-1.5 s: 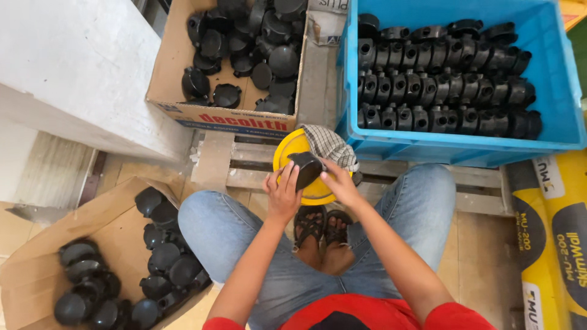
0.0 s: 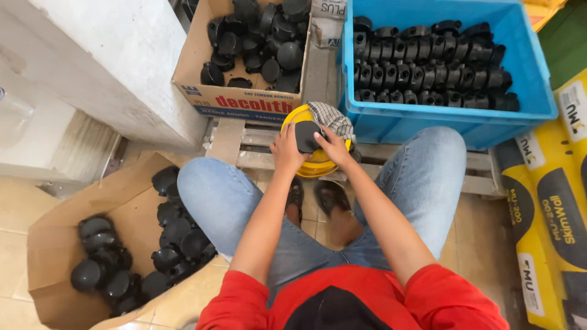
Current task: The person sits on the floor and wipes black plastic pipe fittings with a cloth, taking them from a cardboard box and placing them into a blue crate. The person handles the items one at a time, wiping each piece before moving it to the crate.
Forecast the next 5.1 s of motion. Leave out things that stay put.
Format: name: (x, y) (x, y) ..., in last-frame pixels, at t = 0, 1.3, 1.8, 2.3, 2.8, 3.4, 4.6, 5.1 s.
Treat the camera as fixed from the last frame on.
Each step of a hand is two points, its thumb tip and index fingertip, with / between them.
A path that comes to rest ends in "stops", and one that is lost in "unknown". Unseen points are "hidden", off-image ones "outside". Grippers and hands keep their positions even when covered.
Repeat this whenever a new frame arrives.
right hand: (312, 131)/(317, 123) (306, 136)/(314, 128) (304, 144)/(313, 129) (309, 142)/(316, 121) (308, 147)/(317, 123) (301, 151)/(308, 123) (303, 146)/(310, 126) (303, 133)/(305, 117)

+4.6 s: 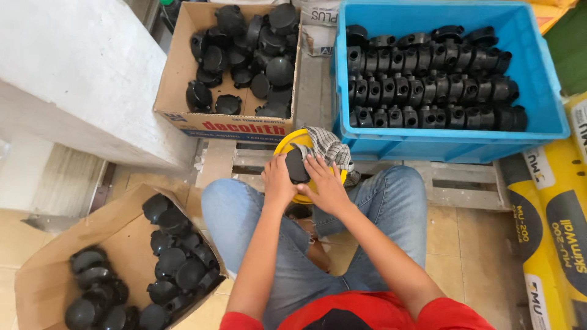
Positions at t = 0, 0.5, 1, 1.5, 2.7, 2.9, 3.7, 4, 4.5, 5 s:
left hand: (300, 187)/(285, 156) (304, 186)/(285, 156) (303, 187)/(289, 157) (303, 181)/(278, 148) (299, 173)/(283, 139) (303, 172)/(284, 138) (300, 180)/(279, 148) (300, 185)/(279, 153) (298, 187)/(276, 154) (304, 178)/(286, 144)
right hand: (297, 186)/(304, 162) (296, 171)/(297, 151) (294, 166)/(295, 148) (307, 167)/(309, 150) (293, 169)/(289, 148) (313, 180)/(308, 169) (302, 197)/(307, 170) (302, 198)/(307, 168) (301, 195)/(307, 168) (301, 189)/(309, 165)

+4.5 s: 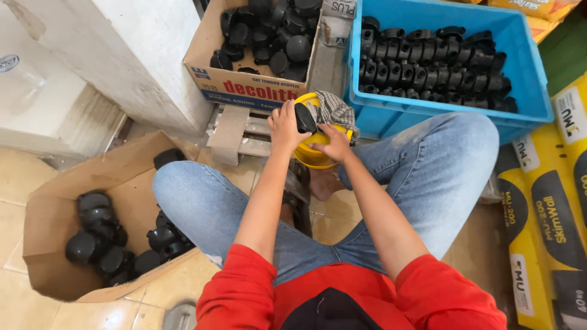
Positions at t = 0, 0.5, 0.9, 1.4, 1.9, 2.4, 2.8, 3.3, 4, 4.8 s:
round black plastic pipe fitting: (305, 118) (311, 112) (313, 108) (309, 102) (311, 105) (314, 104) (316, 102) (313, 102) (310, 102) (312, 108)
left hand: (309, 135)/(292, 101) (314, 128)/(302, 93) (314, 126)/(309, 90) (317, 119)/(304, 85) (317, 122)/(308, 88) (314, 123)/(309, 88) (316, 120)/(312, 88) (321, 119)/(310, 87) (317, 122)/(307, 87) (311, 128)/(306, 89)
right hand: (309, 145)/(317, 125) (311, 138)/(319, 122) (303, 128)/(314, 101) (306, 123)/(314, 95) (304, 122)/(311, 91) (310, 110)/(315, 91) (318, 114)/(323, 100) (317, 127)/(319, 110) (318, 100)/(313, 95) (310, 118)/(311, 104)

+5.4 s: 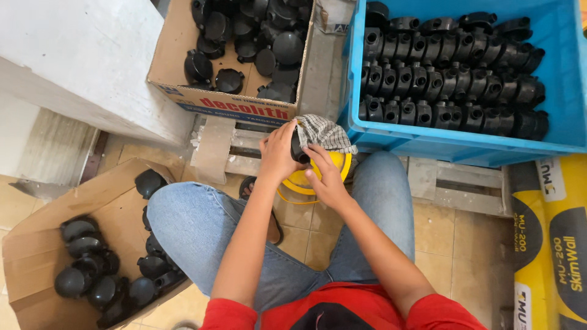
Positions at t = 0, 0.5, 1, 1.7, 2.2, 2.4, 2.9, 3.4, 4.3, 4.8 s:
round black plastic pipe fitting: (300, 148) (297, 144) (338, 124) (403, 31) (393, 25) (396, 23) (399, 19) hidden hidden hidden
round black plastic pipe fitting: (229, 81) (229, 81) (229, 81) (229, 81) (229, 81) (229, 81) (229, 81) (229, 76) (228, 67) (273, 110)
left hand: (306, 166)/(295, 120) (307, 166)/(290, 119) (351, 150)/(332, 95) (389, 69)/(382, 69) (387, 70)/(391, 42) (387, 74)/(391, 41) (391, 71)/(395, 36) (264, 20)/(249, 6) (218, 67)/(211, 55) (276, 133)/(262, 91)
right hand: (307, 167)/(303, 148) (306, 173)/(311, 153) (334, 153)/(346, 129) (409, 35)/(393, 27) (399, 48)/(391, 23) (408, 48)/(398, 24) (402, 45)/(397, 20) (264, 14)/outside (234, 81)/(227, 50) (277, 134)/(271, 83)

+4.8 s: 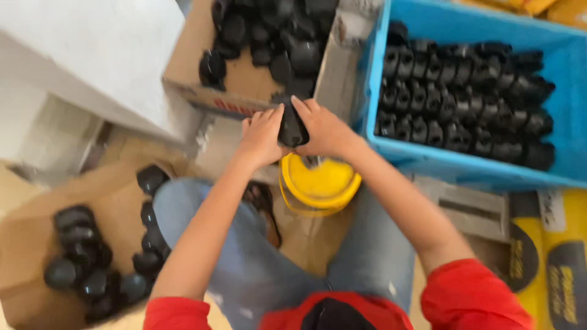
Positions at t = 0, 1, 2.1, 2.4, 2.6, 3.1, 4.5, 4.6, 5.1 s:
round black plastic pipe fitting: (292, 126) (304, 155) (303, 157) (303, 161) (301, 158) (295, 163) (304, 156) stops
grey checkered cloth: (314, 160) (337, 140) (333, 150) (336, 148) (334, 149) (332, 151) (338, 147) (335, 147) (335, 143)
left hand: (293, 151)/(281, 105) (303, 176)/(289, 140) (309, 181)/(295, 141) (306, 180)/(288, 135) (306, 179)/(288, 133) (300, 178)/(282, 137) (302, 178)/(286, 139) (302, 179)/(290, 143) (302, 178)/(290, 146)
right hand: (294, 152)/(292, 98) (331, 159)/(320, 151) (309, 194)/(309, 167) (309, 154)/(307, 143) (308, 173)/(305, 169) (299, 174)/(298, 167) (317, 143)/(319, 140) (317, 157)/(317, 152) (309, 145)/(308, 137)

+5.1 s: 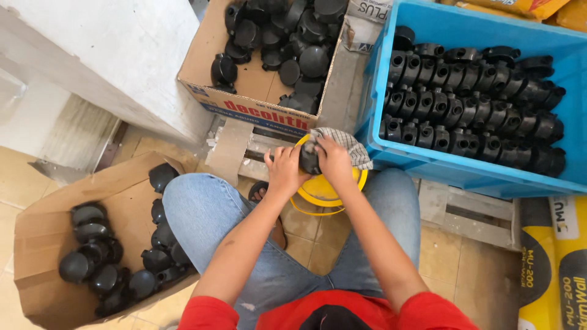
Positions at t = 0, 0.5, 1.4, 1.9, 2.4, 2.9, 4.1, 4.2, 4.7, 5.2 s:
left hand: (309, 179)/(299, 147) (309, 177)/(299, 150) (312, 179)/(303, 150) (320, 176)/(318, 149) (317, 178)/(324, 152) (319, 170)/(314, 151) (318, 188)/(310, 147) (317, 186)/(311, 147) (314, 181)/(303, 148) (316, 183)/(308, 145)
right hand: (317, 147)/(317, 139) (309, 157)/(310, 144) (326, 158)/(332, 147) (325, 152)/(320, 138) (333, 146)/(323, 138) (336, 153)/(331, 142) (330, 179)/(327, 170) (326, 185)/(325, 178) (310, 175)/(314, 171) (315, 160)/(318, 155)

